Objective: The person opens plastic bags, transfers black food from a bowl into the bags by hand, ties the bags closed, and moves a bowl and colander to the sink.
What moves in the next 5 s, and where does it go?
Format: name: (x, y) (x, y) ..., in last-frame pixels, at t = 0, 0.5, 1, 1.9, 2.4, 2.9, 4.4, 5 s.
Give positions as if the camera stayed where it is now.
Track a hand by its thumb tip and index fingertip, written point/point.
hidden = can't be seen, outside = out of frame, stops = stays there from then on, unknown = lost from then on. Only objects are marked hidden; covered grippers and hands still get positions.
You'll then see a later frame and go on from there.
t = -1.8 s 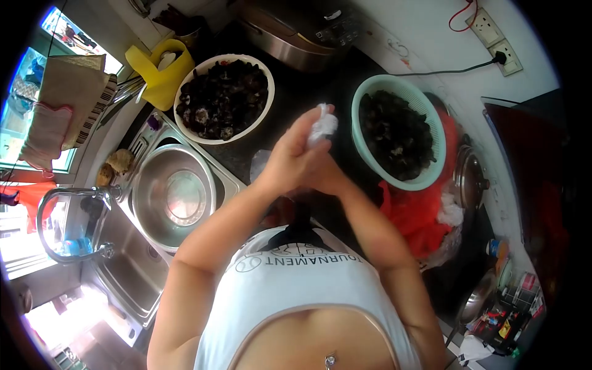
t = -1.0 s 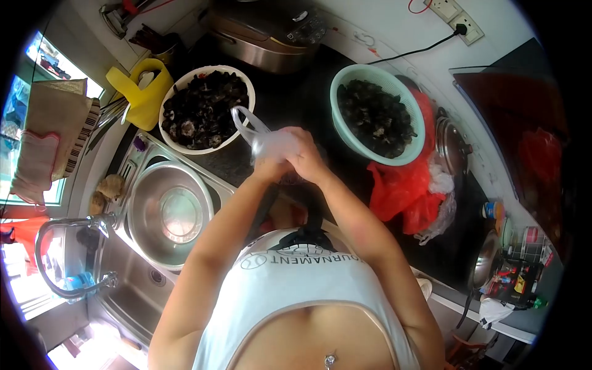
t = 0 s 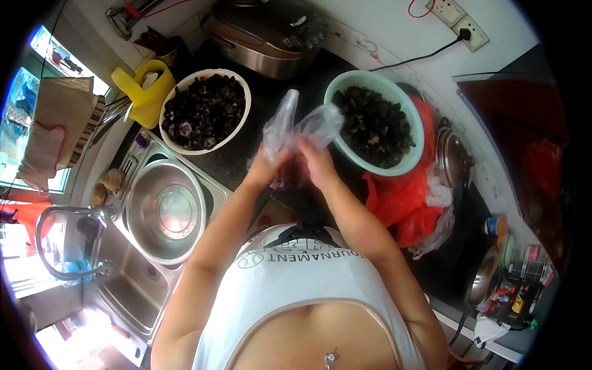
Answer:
clear plastic bag of black food: (291, 162) (284, 164) (282, 161) (288, 164) (282, 170) (293, 173) (287, 169) (288, 169)
left hand: (287, 149)/(287, 144) (286, 154)/(289, 141) (293, 153)/(296, 136) (265, 138)/(273, 135) (288, 154)/(287, 144) (278, 153)/(277, 149) (285, 178)/(279, 148) (281, 166)/(279, 158)
right hand: (298, 141)/(292, 137) (290, 152)/(291, 140) (281, 155)/(280, 136) (325, 126)/(311, 125) (283, 143)/(286, 137) (291, 153)/(286, 158) (292, 176)/(301, 146) (298, 165)/(302, 160)

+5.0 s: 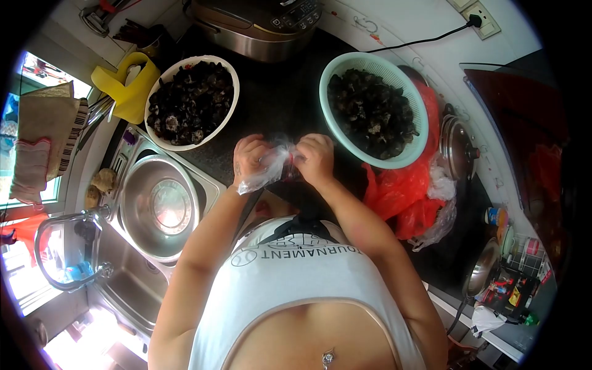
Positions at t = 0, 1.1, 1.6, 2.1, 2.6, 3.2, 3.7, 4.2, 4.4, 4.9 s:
clear plastic bag of black food: (282, 162) (283, 162) (283, 162) (284, 164) (286, 164) (280, 159) (277, 160) (269, 155) (277, 158) (279, 160)
left hand: (275, 158)/(271, 150) (277, 164)/(277, 153) (285, 161)/(281, 148) (287, 161)/(282, 138) (286, 166)/(282, 143) (245, 151)/(227, 136) (283, 167)/(276, 139) (263, 171)/(253, 149) (262, 171)/(257, 172) (284, 155)/(282, 147)
right hand: (293, 157)/(297, 151) (289, 164)/(293, 150) (289, 156)/(295, 145) (287, 160)/(287, 145) (294, 147)/(295, 134) (315, 146)/(321, 135) (280, 169)/(280, 143) (285, 160)/(287, 139) (310, 162)/(317, 163) (291, 158)/(289, 154)

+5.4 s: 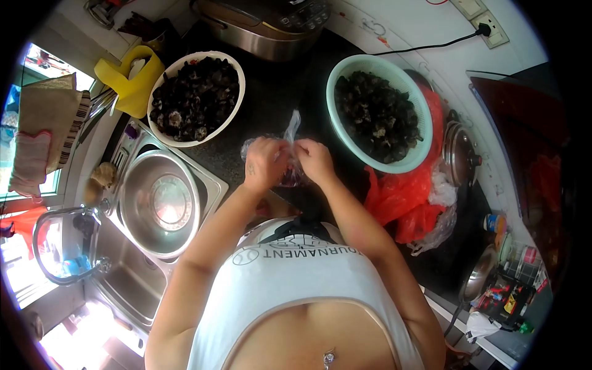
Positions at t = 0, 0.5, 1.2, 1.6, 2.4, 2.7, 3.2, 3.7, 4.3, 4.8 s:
clear plastic bag of black food: (287, 163) (284, 166) (289, 165) (289, 164) (286, 162) (282, 163) (289, 155) (302, 85) (307, 81) (307, 81)
red plastic bag: (398, 195) (398, 195) (398, 195) (398, 195) (398, 195) (398, 195) (398, 195) (398, 195) (384, 207) (309, 172)
left hand: (286, 154)/(286, 147) (284, 151)/(283, 148) (293, 165)/(291, 155) (288, 165)/(288, 160) (279, 172)/(272, 176) (266, 180)/(257, 176) (269, 144)/(267, 141) (297, 116)/(280, 86) (323, 163)/(327, 151) (286, 183)/(280, 145)
right hand: (294, 147)/(295, 145) (290, 159)/(294, 154) (296, 154)/(291, 158) (294, 161)/(292, 159) (311, 150)/(312, 146) (312, 156)/(315, 142) (304, 149)/(305, 144) (316, 158)/(316, 150) (395, 196)/(400, 198) (358, 184)/(357, 177)

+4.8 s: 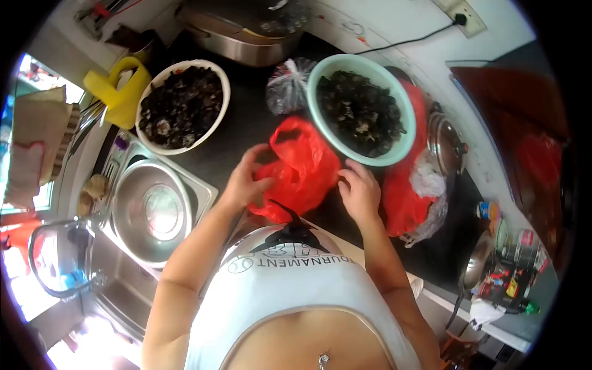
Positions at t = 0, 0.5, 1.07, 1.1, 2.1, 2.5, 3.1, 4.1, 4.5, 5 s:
red plastic bag: (296, 171) (253, 175) (270, 161) (271, 161) (253, 163) (232, 162) stops
left hand: (273, 183)/(265, 147) (200, 174)/(207, 162) (217, 172)/(223, 161) (225, 172)/(231, 163) (226, 177)/(227, 168) (206, 166)/(210, 165) (140, 125)/(132, 119) (154, 141)/(130, 115) (160, 143)/(132, 113) (165, 135)/(147, 98)
right hand: (345, 179)/(343, 173) (284, 173)/(290, 172) (253, 166)/(252, 143) (253, 166)/(253, 142) (250, 161)/(244, 151) (216, 159)/(218, 151) (155, 93)/(158, 84) (152, 121)/(146, 111) (168, 122)/(151, 116) (176, 121)/(157, 104)

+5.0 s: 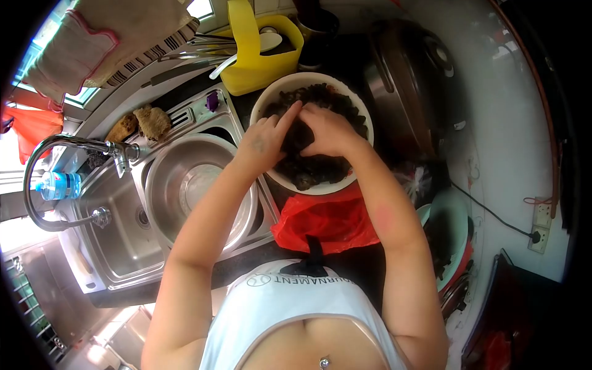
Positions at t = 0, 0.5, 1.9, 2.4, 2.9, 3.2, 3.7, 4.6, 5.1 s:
left hand: (282, 153)/(297, 103) (305, 134)/(320, 86) (307, 172)/(305, 134) (296, 169)/(305, 135) (303, 168)/(310, 141) (304, 168)/(312, 134) (312, 162)/(310, 131) (338, 220)/(339, 199) (313, 236)/(325, 216)
right hand: (305, 150)/(296, 112) (316, 141)/(311, 102) (349, 164)/(352, 116) (345, 150)/(320, 114) (343, 154)/(324, 125) (346, 157)/(327, 132) (323, 157)/(314, 134) (342, 214)/(344, 196) (345, 244)/(349, 218)

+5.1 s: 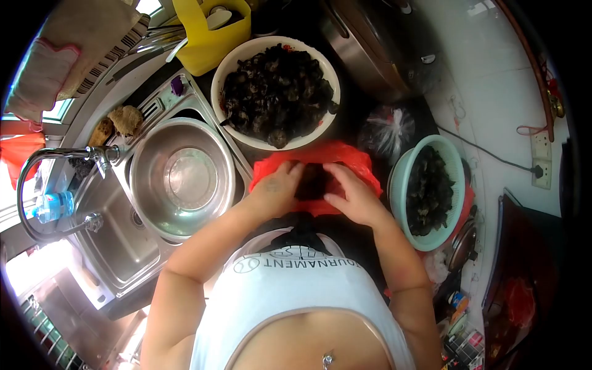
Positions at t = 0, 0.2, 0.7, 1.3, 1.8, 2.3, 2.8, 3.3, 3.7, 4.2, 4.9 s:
left hand: (293, 194)/(302, 170) (286, 175)/(290, 139) (279, 137)/(280, 92) (286, 136)/(283, 96) (284, 137)/(284, 95) (283, 121)/(281, 88) (296, 104)/(297, 70) (314, 127)/(316, 89) (322, 184)/(324, 153) (292, 192)/(296, 161) (260, 205)/(264, 199)
right hand: (327, 195)/(326, 168) (328, 155)/(326, 120) (320, 110)/(305, 82) (302, 125)/(291, 93) (299, 132)/(284, 98) (291, 118)/(283, 90) (302, 102)/(297, 73) (321, 127)/(317, 92) (328, 178)/(327, 156) (340, 198)/(339, 167) (361, 218)/(362, 199)

